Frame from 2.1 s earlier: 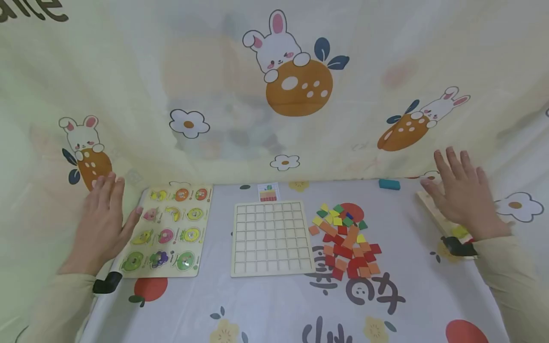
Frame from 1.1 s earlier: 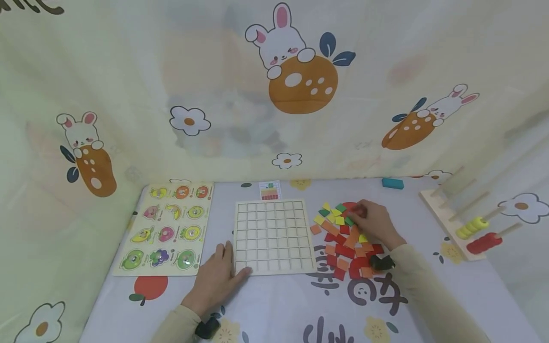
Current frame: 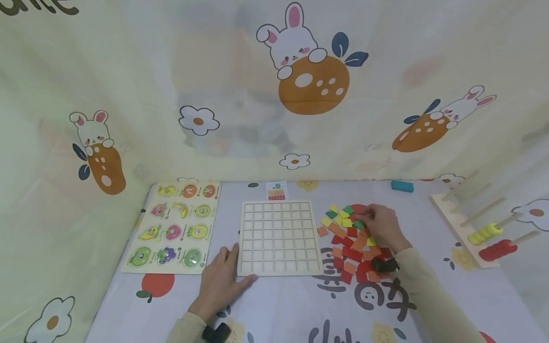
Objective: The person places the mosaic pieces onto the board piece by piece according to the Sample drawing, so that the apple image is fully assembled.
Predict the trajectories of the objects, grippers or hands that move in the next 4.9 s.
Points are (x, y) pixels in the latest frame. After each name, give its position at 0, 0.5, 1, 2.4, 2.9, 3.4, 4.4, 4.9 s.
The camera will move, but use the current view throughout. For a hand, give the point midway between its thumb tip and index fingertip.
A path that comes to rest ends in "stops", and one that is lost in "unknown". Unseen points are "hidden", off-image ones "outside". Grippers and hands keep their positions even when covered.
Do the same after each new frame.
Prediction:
blue half-round mosaic piece: (354, 216) (357, 207) (327, 200) (266, 215) stops
right hand: (363, 214) (363, 202) (333, 199) (276, 215) (276, 214) (277, 215) (339, 212) (339, 214)

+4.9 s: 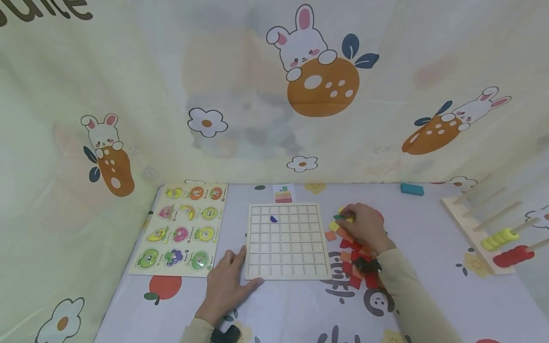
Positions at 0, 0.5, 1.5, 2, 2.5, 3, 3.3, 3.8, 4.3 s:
green rounded mosaic piece: (338, 217) (339, 219) (328, 199) (307, 193) (288, 204) (284, 209) stops
right hand: (347, 217) (345, 217) (335, 198) (316, 191) (297, 201) (294, 207) (294, 207) (294, 208) (332, 200)

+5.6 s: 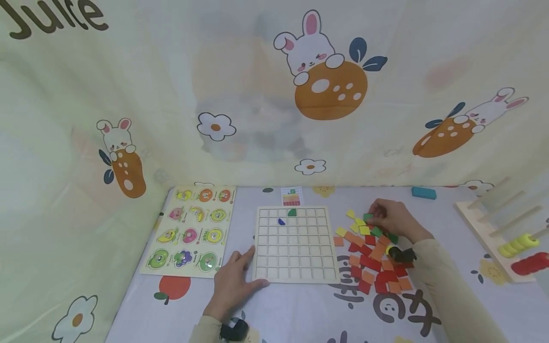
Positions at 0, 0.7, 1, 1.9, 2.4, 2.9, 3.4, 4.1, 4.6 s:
green rounded mosaic piece: (368, 217) (346, 200) (321, 203) (301, 212) stops
right hand: (374, 217) (352, 199) (329, 201) (310, 211) (311, 210) (347, 203) (392, 228) (397, 236) (393, 230)

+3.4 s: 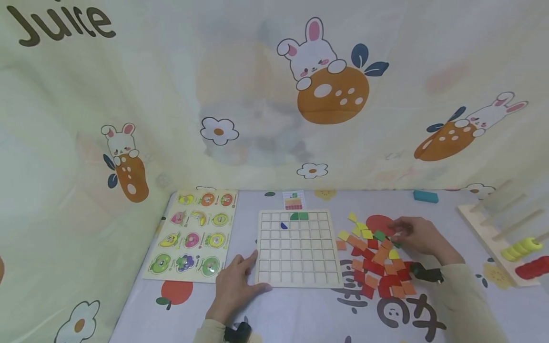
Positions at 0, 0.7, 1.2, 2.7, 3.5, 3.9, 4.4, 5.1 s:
green rounded mosaic piece: (396, 243) (396, 242) (392, 238) (311, 220) (304, 224) stops
right hand: (395, 232) (399, 239) (396, 233) (321, 215) (316, 217) (317, 220) (344, 215) (387, 234)

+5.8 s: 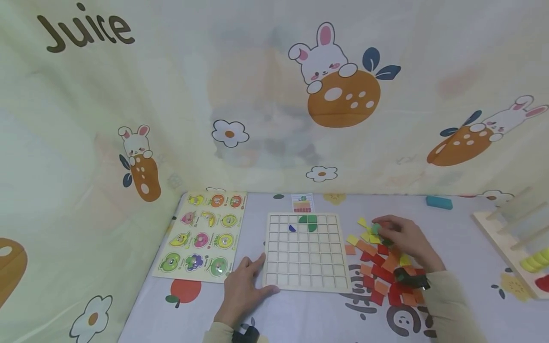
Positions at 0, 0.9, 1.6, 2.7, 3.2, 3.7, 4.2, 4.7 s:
green rounded mosaic piece: (376, 229) (311, 220) (303, 226) stops
right hand: (379, 224) (320, 217) (313, 224) (313, 223) (359, 211) (364, 219) (362, 219) (366, 209)

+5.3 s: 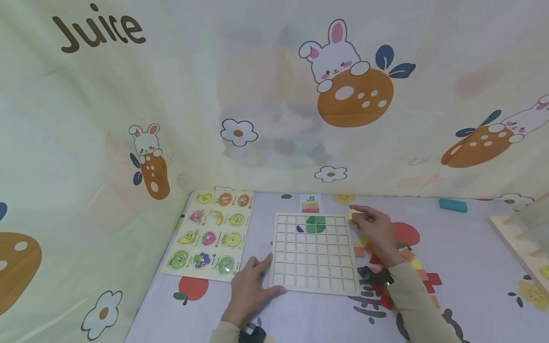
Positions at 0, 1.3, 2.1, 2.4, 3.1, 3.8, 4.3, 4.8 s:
yellow mosaic piece: (352, 214) (281, 235) stops
yellow mosaic piece: (362, 242) (362, 242) (362, 242) (362, 242) (361, 241) (362, 237) (329, 231) (293, 235)
right hand: (358, 210) (290, 234) (295, 232) (328, 226) (368, 241) (365, 234) (337, 228) (302, 234)

